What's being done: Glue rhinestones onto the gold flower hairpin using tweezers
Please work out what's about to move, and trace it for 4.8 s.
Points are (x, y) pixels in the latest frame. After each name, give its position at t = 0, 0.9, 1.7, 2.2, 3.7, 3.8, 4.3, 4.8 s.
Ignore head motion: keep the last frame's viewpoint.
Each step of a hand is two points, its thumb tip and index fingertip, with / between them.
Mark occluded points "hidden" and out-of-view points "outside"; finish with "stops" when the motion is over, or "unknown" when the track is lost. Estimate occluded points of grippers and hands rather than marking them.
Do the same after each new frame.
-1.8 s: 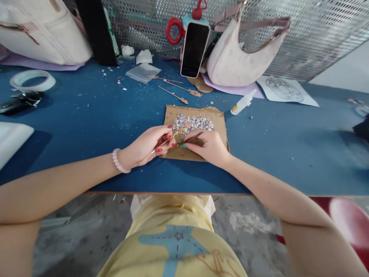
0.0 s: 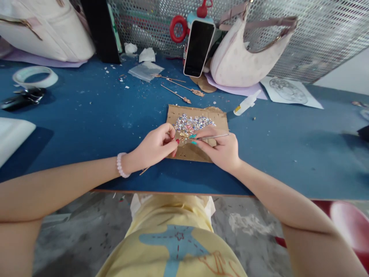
gold flower hairpin: (175, 142) (175, 143) (175, 143) (175, 143) (173, 135) (173, 135) (174, 137) (176, 142)
metal tweezers: (208, 138) (206, 138) (205, 138) (205, 138) (198, 135) (197, 135) (209, 136) (210, 138)
left hand: (175, 145)/(172, 140) (178, 145)/(174, 142) (178, 146)/(175, 143) (178, 145)/(174, 143) (178, 131)/(176, 130) (178, 132)/(177, 131) (179, 135)/(178, 134) (181, 143)/(181, 140)

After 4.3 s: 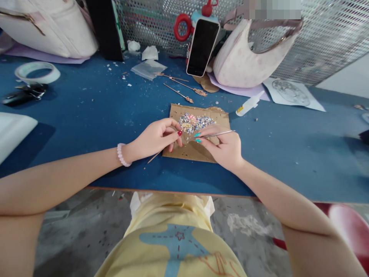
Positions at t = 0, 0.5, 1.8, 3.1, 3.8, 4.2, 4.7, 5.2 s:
metal tweezers: (212, 135) (212, 137) (211, 138) (204, 132) (202, 134) (203, 133) (213, 135) (212, 135)
left hand: (181, 135)/(180, 133) (183, 142)/(183, 140) (182, 142)/(183, 140) (177, 132)/(177, 130) (178, 132)/(178, 131) (177, 134)/(178, 131) (181, 143)/(182, 142) (183, 143)/(183, 143)

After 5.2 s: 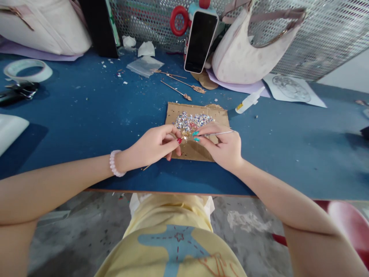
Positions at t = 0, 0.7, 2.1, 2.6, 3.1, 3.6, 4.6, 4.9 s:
gold flower hairpin: (175, 142) (176, 142) (176, 142) (176, 141) (172, 132) stops
metal tweezers: (210, 134) (211, 135) (210, 135) (210, 135) (204, 132) (206, 128) (225, 110) (203, 127)
cardboard sheet with rhinestones: (197, 132) (197, 132) (197, 132) (197, 132) (197, 132) (197, 132) (194, 139) (193, 139)
left hand: (181, 143)/(181, 142) (180, 143)/(181, 143) (180, 144)/(181, 143) (180, 144)/(181, 143) (174, 134)/(175, 131) (174, 130)/(174, 128) stops
right hand: (198, 136)/(193, 137) (198, 135)/(194, 137) (198, 136)/(195, 140) (198, 136)/(195, 140) (195, 136)/(193, 137) (198, 132)/(196, 132) (213, 118)/(214, 116) (198, 129)/(196, 129)

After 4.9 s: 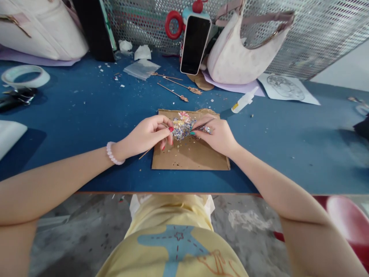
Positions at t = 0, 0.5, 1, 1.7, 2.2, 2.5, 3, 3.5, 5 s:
gold flower hairpin: (168, 132) (168, 133) (168, 133) (172, 141) (172, 142) (172, 142) (172, 142) (173, 142) (170, 134)
metal tweezers: (199, 127) (199, 125) (199, 125) (210, 129) (209, 131) (207, 131) (207, 131) (209, 131) (213, 118)
left hand: (172, 132)/(172, 130) (172, 131)/(172, 131) (173, 132)/(173, 131) (175, 143)/(177, 142) (175, 144)/(177, 143) (175, 144)/(177, 143) (175, 144)/(177, 144) (176, 144)/(177, 143) (171, 137)/(173, 134)
right hand: (195, 130)/(193, 129) (192, 129)/(190, 129) (192, 129)/(190, 129) (194, 133)/(192, 135) (193, 134)/(190, 137) (193, 135)/(190, 137) (193, 135)/(191, 138) (194, 134)/(192, 137) (205, 124)/(203, 122)

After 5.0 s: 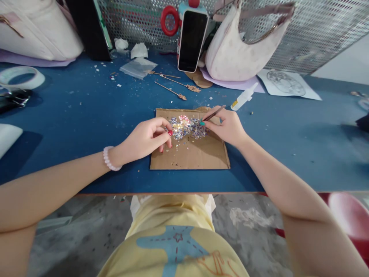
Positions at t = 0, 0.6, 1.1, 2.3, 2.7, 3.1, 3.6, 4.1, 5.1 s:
metal tweezers: (212, 116) (213, 115) (209, 124) (213, 113) (214, 119) stops
right hand: (204, 123)/(202, 121) (207, 122)/(205, 121) (203, 131)/(201, 131) (205, 119)/(205, 119) (205, 125)/(204, 124) (208, 127)/(206, 126) (207, 122)/(206, 121) stops

